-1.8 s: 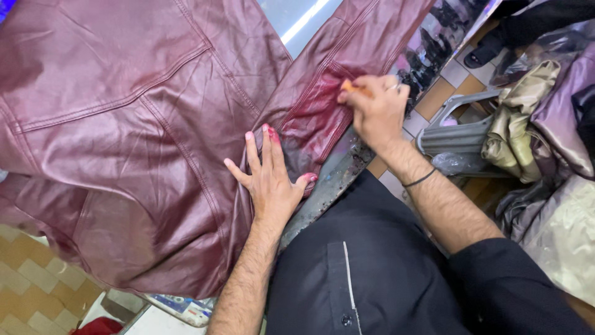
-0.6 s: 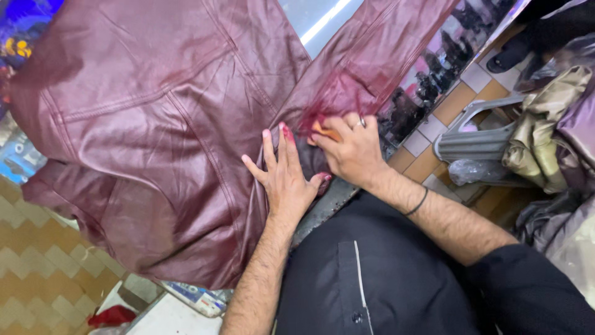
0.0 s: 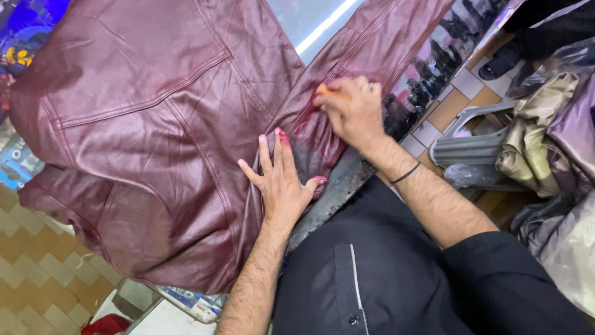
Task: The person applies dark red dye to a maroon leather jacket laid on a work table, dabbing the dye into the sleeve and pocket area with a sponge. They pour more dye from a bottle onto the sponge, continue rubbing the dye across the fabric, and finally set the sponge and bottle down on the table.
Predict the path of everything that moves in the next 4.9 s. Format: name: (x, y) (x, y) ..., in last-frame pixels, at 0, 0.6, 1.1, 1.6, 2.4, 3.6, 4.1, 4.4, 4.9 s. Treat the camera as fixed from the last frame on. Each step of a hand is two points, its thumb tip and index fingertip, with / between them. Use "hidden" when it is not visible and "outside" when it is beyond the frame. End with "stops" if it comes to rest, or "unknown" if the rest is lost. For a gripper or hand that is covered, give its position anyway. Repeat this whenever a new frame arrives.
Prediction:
dye-stained orange sponge: (327, 92) (320, 110) (329, 118) (378, 105) (365, 33) outside outside (448, 0) (384, 94)
maroon leather jacket: (197, 121) (197, 121) (197, 121) (197, 121) (197, 121) (229, 88) (217, 108) (225, 104) (213, 116)
left hand: (321, 185)/(280, 134) (321, 172)/(285, 123) (323, 178)/(282, 120) (324, 178)/(282, 119) (325, 175)/(285, 120) (298, 179)/(264, 176) (283, 182)/(262, 179) (275, 176)/(259, 181) (271, 176)/(254, 171)
right hand: (323, 106)/(318, 105) (327, 126)/(320, 117) (337, 133)/(326, 129) (372, 117)/(370, 111) (366, 52)/(365, 41) outside unknown

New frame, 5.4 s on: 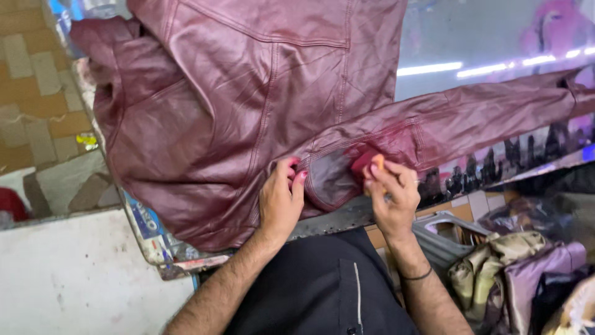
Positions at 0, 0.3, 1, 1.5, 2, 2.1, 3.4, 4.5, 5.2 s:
dye-stained orange sponge: (369, 165) (346, 161) (343, 154) (344, 154) (355, 144) (340, 150) (343, 147) (315, 175) (310, 159)
maroon leather jacket: (284, 102) (280, 101) (282, 101) (281, 100) (282, 99) (283, 102) (282, 100) (281, 96) (283, 81)
left hand: (303, 172)/(295, 159) (299, 176)/(296, 163) (302, 176)/(297, 162) (302, 176)/(297, 160) (302, 175)/(297, 159) (302, 174)/(297, 158) (302, 173)/(289, 154) (294, 162)/(277, 150) (295, 154)/(275, 138)
right hand: (370, 182)/(374, 169) (342, 171)/(339, 164) (343, 159)/(343, 158) (339, 162)/(337, 160) (343, 157)/(342, 151) (340, 159)/(340, 152) (336, 161)/(338, 151) (326, 178)/(314, 173) (320, 165)/(313, 156)

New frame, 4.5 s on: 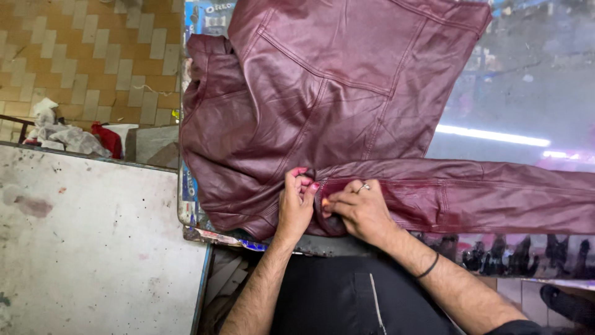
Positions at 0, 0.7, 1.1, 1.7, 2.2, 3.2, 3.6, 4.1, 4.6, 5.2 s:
dye-stained orange sponge: (327, 202) (328, 186) (338, 217) (340, 209) (333, 213) (339, 217) (355, 220) (364, 213) (357, 220) (344, 212)
maroon leather jacket: (325, 126) (330, 114) (333, 117) (338, 114) (336, 112) (339, 112) (339, 110) (343, 114) (339, 121) (331, 123)
left hand: (316, 184)/(305, 170) (320, 179)/(307, 158) (319, 178)/(308, 158) (322, 205)/(303, 187) (319, 201)/(304, 183) (331, 217)/(313, 202) (331, 213)/(313, 198) (332, 217)/(317, 205) (333, 222)/(320, 206) (325, 213)/(315, 194)
right hand: (337, 208)/(327, 199) (336, 194)/(330, 184) (354, 224)/(337, 216) (357, 218)/(343, 210) (352, 219)/(331, 213) (357, 224)/(340, 218) (372, 226)/(353, 219) (371, 235)/(353, 222) (360, 240)/(352, 226) (354, 227)/(348, 214)

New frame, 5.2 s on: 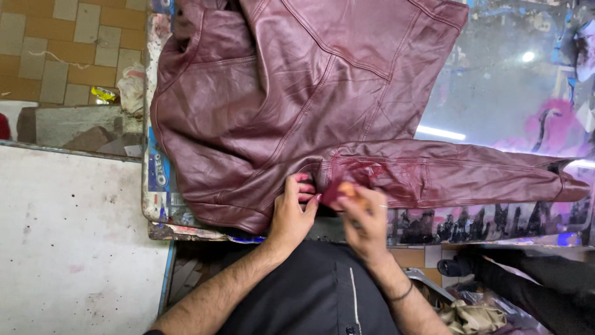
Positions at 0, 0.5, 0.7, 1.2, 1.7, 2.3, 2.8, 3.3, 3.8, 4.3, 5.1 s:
dye-stained orange sponge: (340, 194) (348, 166) (352, 187) (414, 207) (381, 198) (355, 196) (336, 189) (367, 200) (371, 189) (365, 174) (373, 182)
maroon leather jacket: (325, 104) (327, 104) (326, 103) (321, 110) (319, 112) (320, 112) (319, 111) stops
left hand: (318, 196)/(306, 177) (312, 194)/(302, 179) (312, 194)/(301, 179) (320, 207)/(307, 183) (309, 204)/(304, 186) stops
right hand: (349, 207)/(347, 194) (344, 187)/(339, 173) (347, 206)/(341, 193) (410, 220)/(420, 208) (377, 212)/(373, 200) (361, 212)/(355, 201) (352, 199)/(343, 190) (364, 219)/(357, 206) (371, 201)/(365, 192) (371, 183)/(367, 175) (363, 200)/(357, 192)

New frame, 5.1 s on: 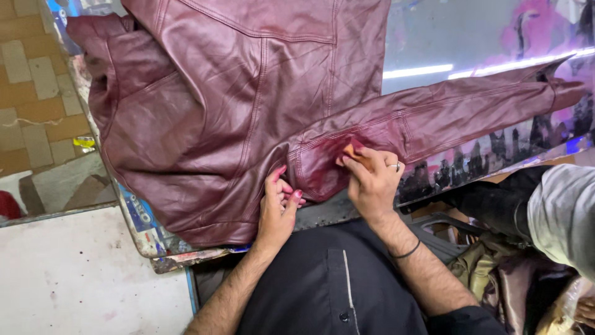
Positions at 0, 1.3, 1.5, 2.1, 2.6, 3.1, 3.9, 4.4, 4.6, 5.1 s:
dye-stained orange sponge: (351, 152) (367, 168) (321, 159) (355, 135) (341, 142) (393, 168) (387, 123) (431, 152) (412, 130) (435, 119)
maroon leather jacket: (271, 98) (267, 101) (266, 100) (266, 101) (264, 99) (264, 101) (263, 99) (259, 100) (256, 98) (252, 99)
left hand: (299, 192)/(285, 167) (297, 186)/(278, 163) (294, 178)/(280, 157) (288, 180)/(280, 159) (286, 179)/(279, 160) (284, 181)/(276, 161) (285, 180)/(276, 159) (282, 181)/(271, 160) (279, 180)/(267, 160) (271, 188)/(255, 172)
right hand: (345, 173)/(337, 167) (356, 181)/(358, 173) (325, 173)/(322, 163) (346, 149)/(344, 141) (335, 160)/(329, 153) (381, 182)/(386, 171) (384, 137)/(383, 128) (416, 161)/(420, 152) (405, 144)/(405, 137) (425, 134)/(429, 125)

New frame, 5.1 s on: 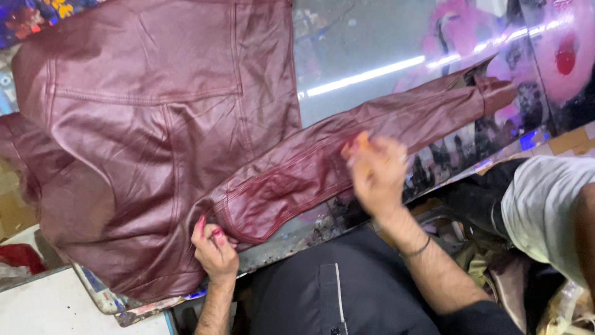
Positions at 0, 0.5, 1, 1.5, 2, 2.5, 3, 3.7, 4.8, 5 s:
dye-stained orange sponge: (359, 145) (394, 152) (357, 130) (420, 99) (386, 130) (388, 122) (353, 133) (347, 166) (573, 42) (572, 7)
maroon leather jacket: (186, 149) (167, 156) (170, 153) (164, 159) (165, 158) (188, 147) (202, 131) stops
left hand: (217, 231)/(201, 217) (215, 240)/(195, 223) (214, 235)/(194, 221) (216, 236)/(191, 220) (214, 230)/(192, 218) (216, 225)/(196, 220) (349, 179)/(335, 129) (344, 183)/(330, 126) unknown
right hand: (353, 161)/(353, 153) (385, 168)/(383, 160) (362, 141)/(358, 135) (420, 114)/(434, 99) (398, 140)/(394, 131) (392, 137)/(391, 123) (367, 141)/(360, 134) (363, 159)/(347, 160) (593, 23)/outside outside

